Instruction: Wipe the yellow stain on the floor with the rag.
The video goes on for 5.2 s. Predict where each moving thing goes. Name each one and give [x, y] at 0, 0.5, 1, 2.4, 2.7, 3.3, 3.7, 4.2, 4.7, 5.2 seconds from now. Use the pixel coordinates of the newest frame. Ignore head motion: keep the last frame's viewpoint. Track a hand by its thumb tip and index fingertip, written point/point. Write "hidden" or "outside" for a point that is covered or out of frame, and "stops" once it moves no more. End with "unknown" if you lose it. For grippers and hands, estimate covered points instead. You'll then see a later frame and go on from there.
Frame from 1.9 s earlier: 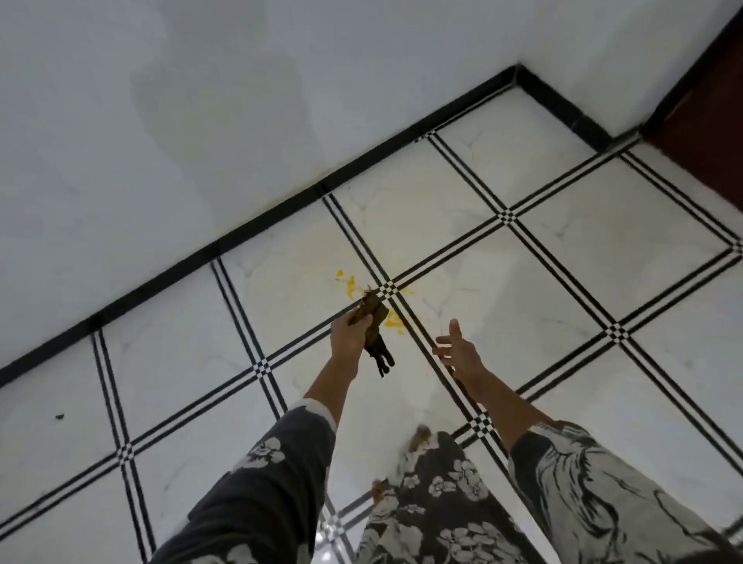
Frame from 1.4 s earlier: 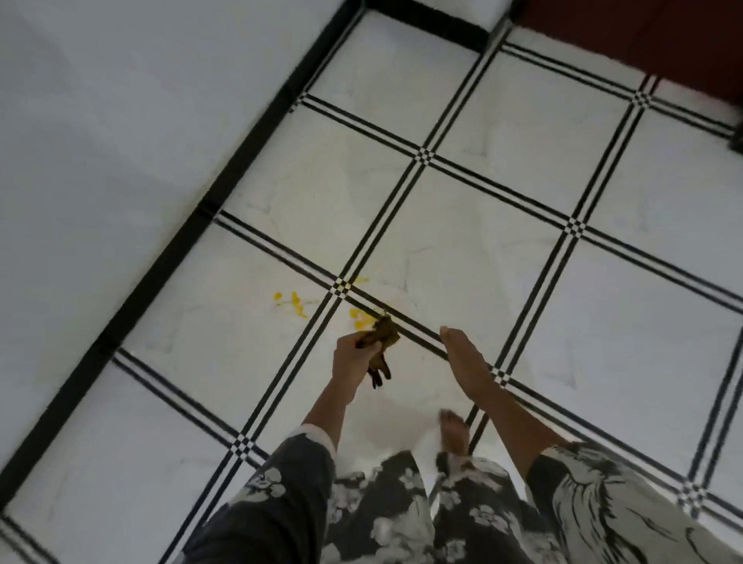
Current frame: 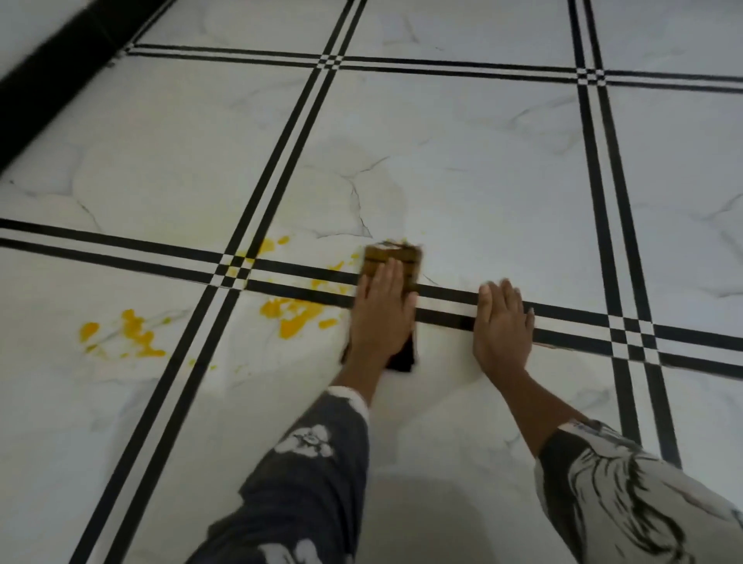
brown and black striped rag: [384, 306] [342, 274] [349, 242] [236, 358] [220, 276] [227, 271] [156, 318] [84, 343] [94, 367] [122, 383]
left hand: [408, 295]/[387, 270] [365, 260]/[341, 235] [367, 228]/[348, 206] [249, 327]/[214, 318] [230, 252]/[200, 242] [245, 248]/[222, 235] [171, 294]/[151, 279] [100, 324]/[87, 299] [110, 341]/[90, 321] outside
right hand: [486, 291]/[490, 279] [432, 263]/[440, 243] [428, 260]/[441, 233] [298, 265]/[306, 235] [300, 257]/[306, 232] [298, 256]/[307, 229] [286, 256]/[300, 235] [181, 309]/[191, 278] [186, 333]/[202, 298] [90, 349]/[127, 317]

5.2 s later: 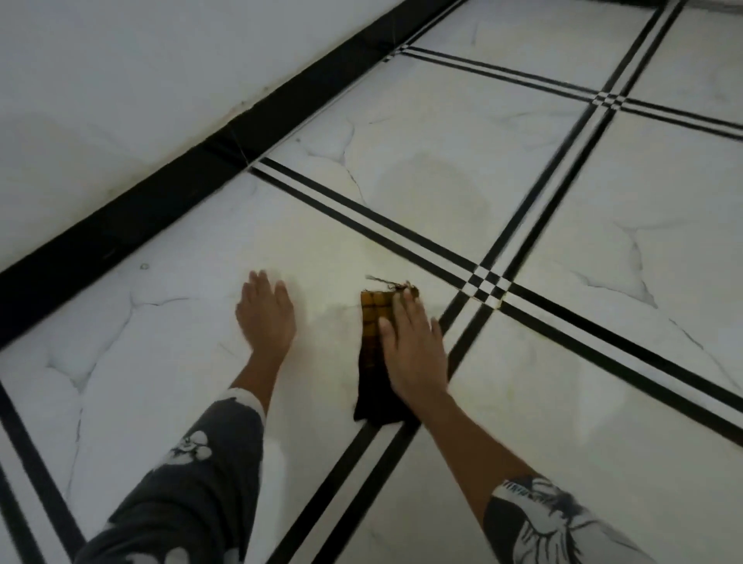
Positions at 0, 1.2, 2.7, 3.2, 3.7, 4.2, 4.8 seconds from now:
brown and black striped rag: [387, 355] [324, 268] [325, 253] [368, 228] [402, 270] [426, 214] [379, 360]
left hand: [276, 283]/[259, 269] [263, 281]/[240, 264] [246, 285]/[215, 274] [247, 284]/[216, 273] [319, 260]/[300, 241] [320, 260]/[301, 239] [309, 285]/[304, 267]
right hand: [384, 316]/[399, 294] [287, 257]/[291, 236] [293, 243]/[292, 221] [340, 214]/[340, 195] [367, 256]/[365, 234] [398, 200]/[399, 182] [340, 352]/[338, 331]

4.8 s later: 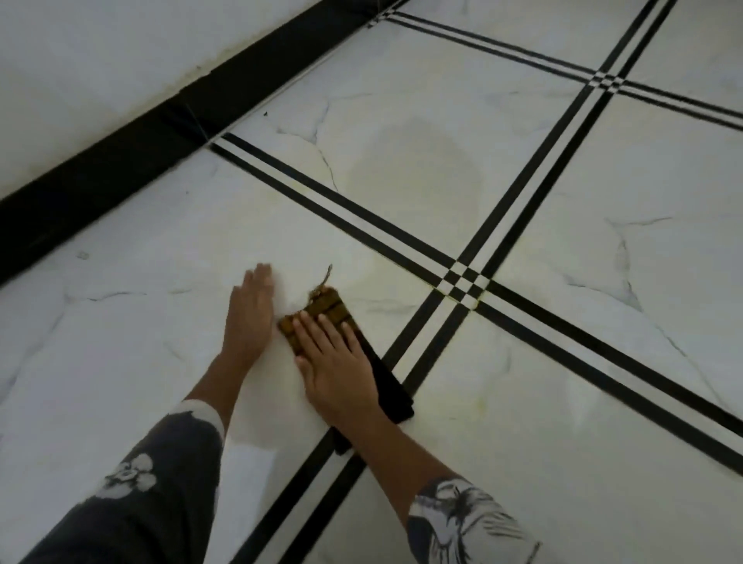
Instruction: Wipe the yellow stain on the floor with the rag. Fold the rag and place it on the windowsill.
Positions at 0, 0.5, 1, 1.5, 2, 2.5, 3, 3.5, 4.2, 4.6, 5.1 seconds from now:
brown and black striped rag: [346, 367] [576, 361] [406, 446] [322, 344] [309, 417] [497, 392] [698, 353] hidden hidden hidden hidden
left hand: [269, 283]/[265, 261] [302, 331]/[286, 300] [319, 351]/[307, 318] [346, 329]/[327, 298] [349, 408]/[316, 363] [511, 389]/[527, 368] [642, 282]/[661, 299] unknown
right hand: [301, 360]/[302, 334] [545, 326]/[555, 294] [367, 396]/[368, 363] [412, 393]/[427, 348] [421, 390]/[432, 347] [598, 352]/[604, 339] outside unknown

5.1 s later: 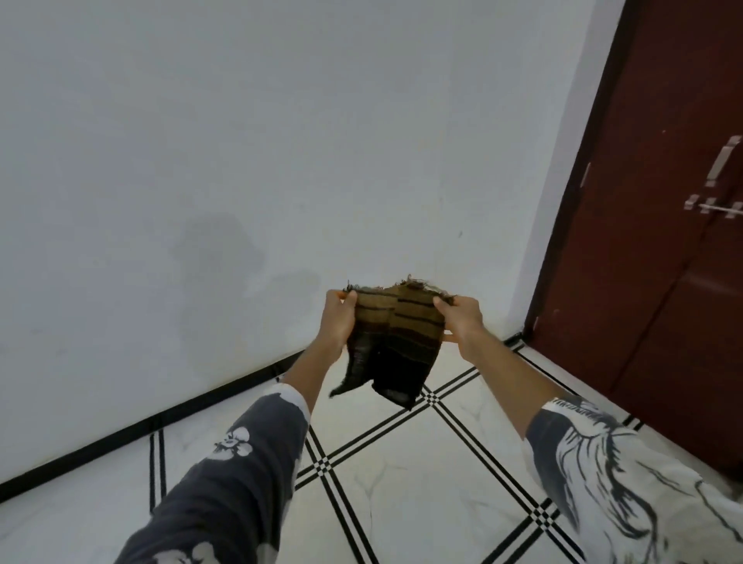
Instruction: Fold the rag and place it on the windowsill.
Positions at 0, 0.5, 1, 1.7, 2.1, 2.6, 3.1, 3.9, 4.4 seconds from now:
brown and black striped rag: [392, 341] [404, 318] [468, 340] [449, 337] [466, 385] [460, 398] [469, 385] [465, 375] [487, 372]
left hand: [353, 292]/[354, 299] [436, 252]/[432, 257] [399, 332]/[433, 375] [432, 323]/[417, 321] [449, 349]/[431, 335] [405, 356]/[406, 367] [423, 375]/[410, 371] [409, 382]/[395, 360] [438, 375]/[414, 375]
right hand: [434, 299]/[429, 307] [401, 302]/[392, 291] [446, 297]/[438, 304] [465, 302]/[453, 311] [477, 348]/[456, 343] [483, 333]/[471, 320] [493, 338]/[475, 327] [493, 341]/[478, 324] [509, 321]/[500, 322]

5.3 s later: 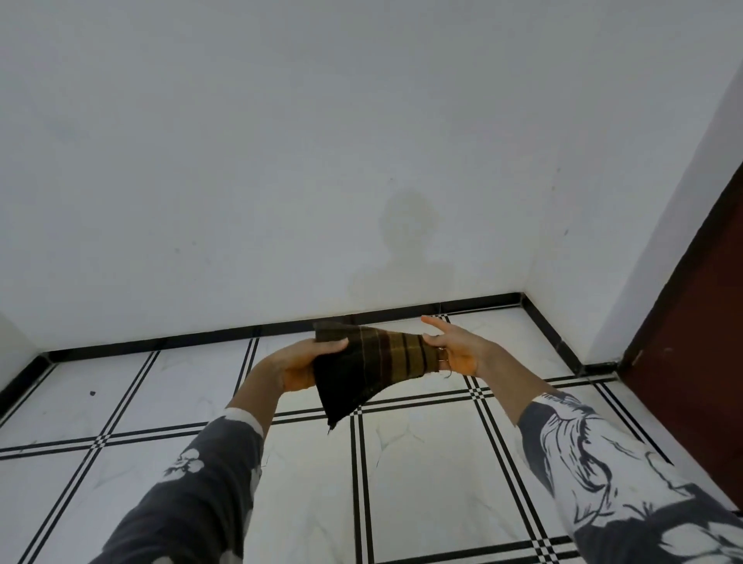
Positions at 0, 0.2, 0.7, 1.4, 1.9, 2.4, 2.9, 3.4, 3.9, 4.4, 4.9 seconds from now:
brown and black striped rag: [371, 361] [382, 379] [389, 360] [389, 346] [391, 339] [403, 364] [398, 386] [426, 413] outside hidden hidden
left hand: [351, 345]/[354, 349] [349, 352]/[343, 357] [344, 337]/[344, 330] [348, 334]/[348, 327] [348, 343]/[361, 342] [397, 361]/[399, 360] [413, 371]/[415, 368] [436, 392]/[435, 389] outside unknown
right hand: [421, 341]/[417, 322] [428, 348]/[420, 332] [431, 335]/[426, 333] [426, 326]/[432, 322] [425, 295]/[425, 310] [385, 314]/[387, 328] [395, 307]/[389, 321] [485, 398]/[483, 406] outside unknown

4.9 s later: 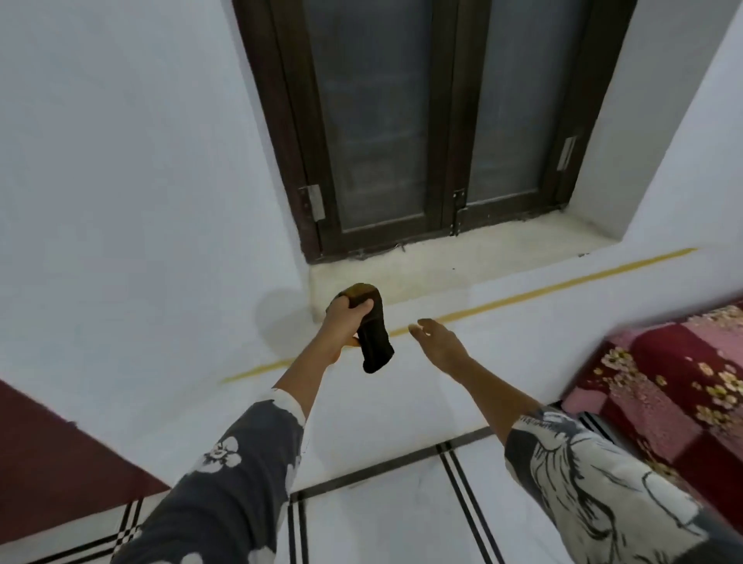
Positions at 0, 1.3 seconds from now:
brown and black striped rag: [370, 323] [379, 276]
left hand: [369, 301]/[362, 296] [352, 286]/[343, 295]
right hand: [408, 323]/[417, 321] [409, 273]/[404, 256]

